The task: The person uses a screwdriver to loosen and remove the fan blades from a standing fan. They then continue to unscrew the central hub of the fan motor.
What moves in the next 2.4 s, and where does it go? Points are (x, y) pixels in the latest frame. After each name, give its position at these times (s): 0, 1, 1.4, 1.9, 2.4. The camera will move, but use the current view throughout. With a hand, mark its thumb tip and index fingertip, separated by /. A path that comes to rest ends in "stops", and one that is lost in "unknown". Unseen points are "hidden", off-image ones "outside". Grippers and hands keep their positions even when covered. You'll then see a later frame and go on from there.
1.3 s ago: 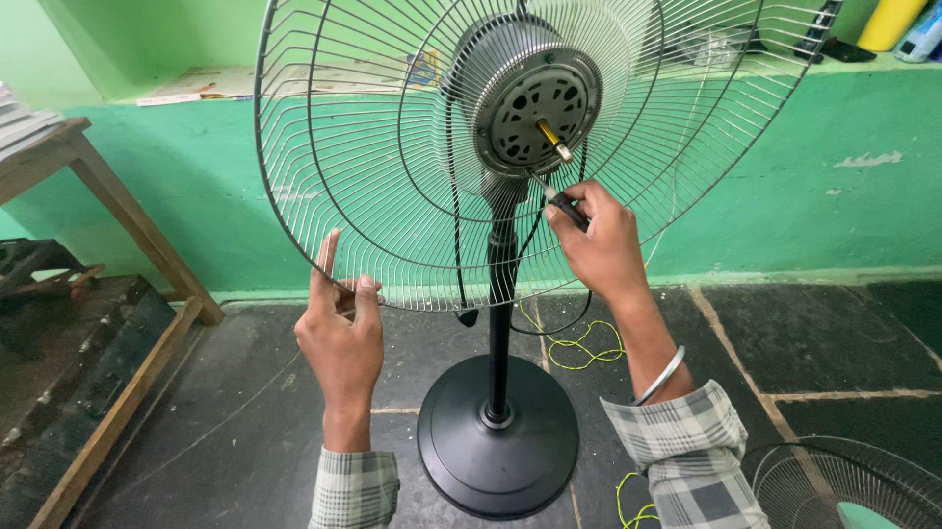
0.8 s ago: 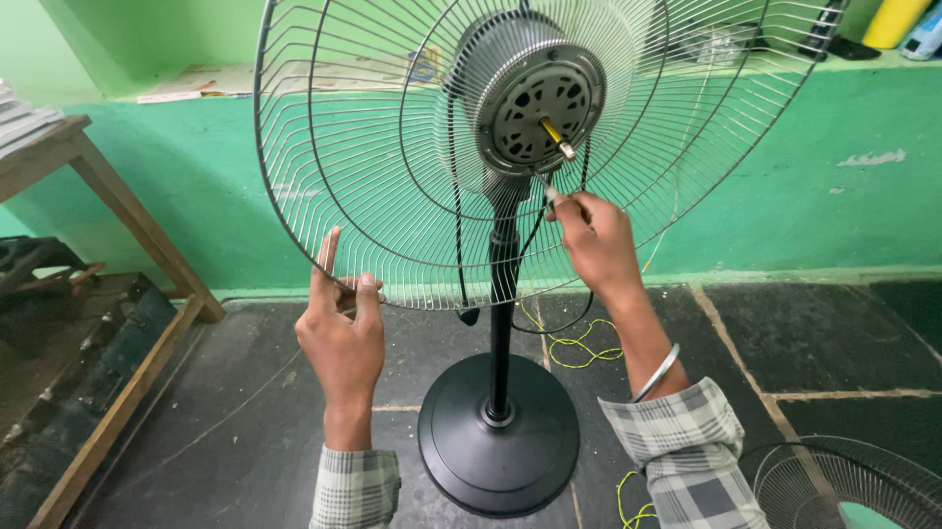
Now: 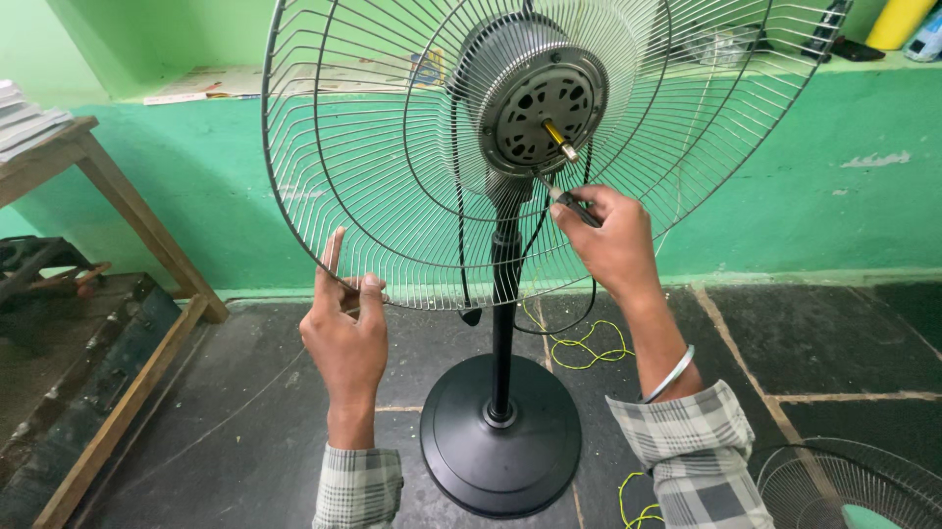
right hand: (555, 207)/(566, 199) (566, 201)/(561, 224) (559, 209)/(572, 210) (558, 204)/(566, 219) (560, 199)/(561, 219)

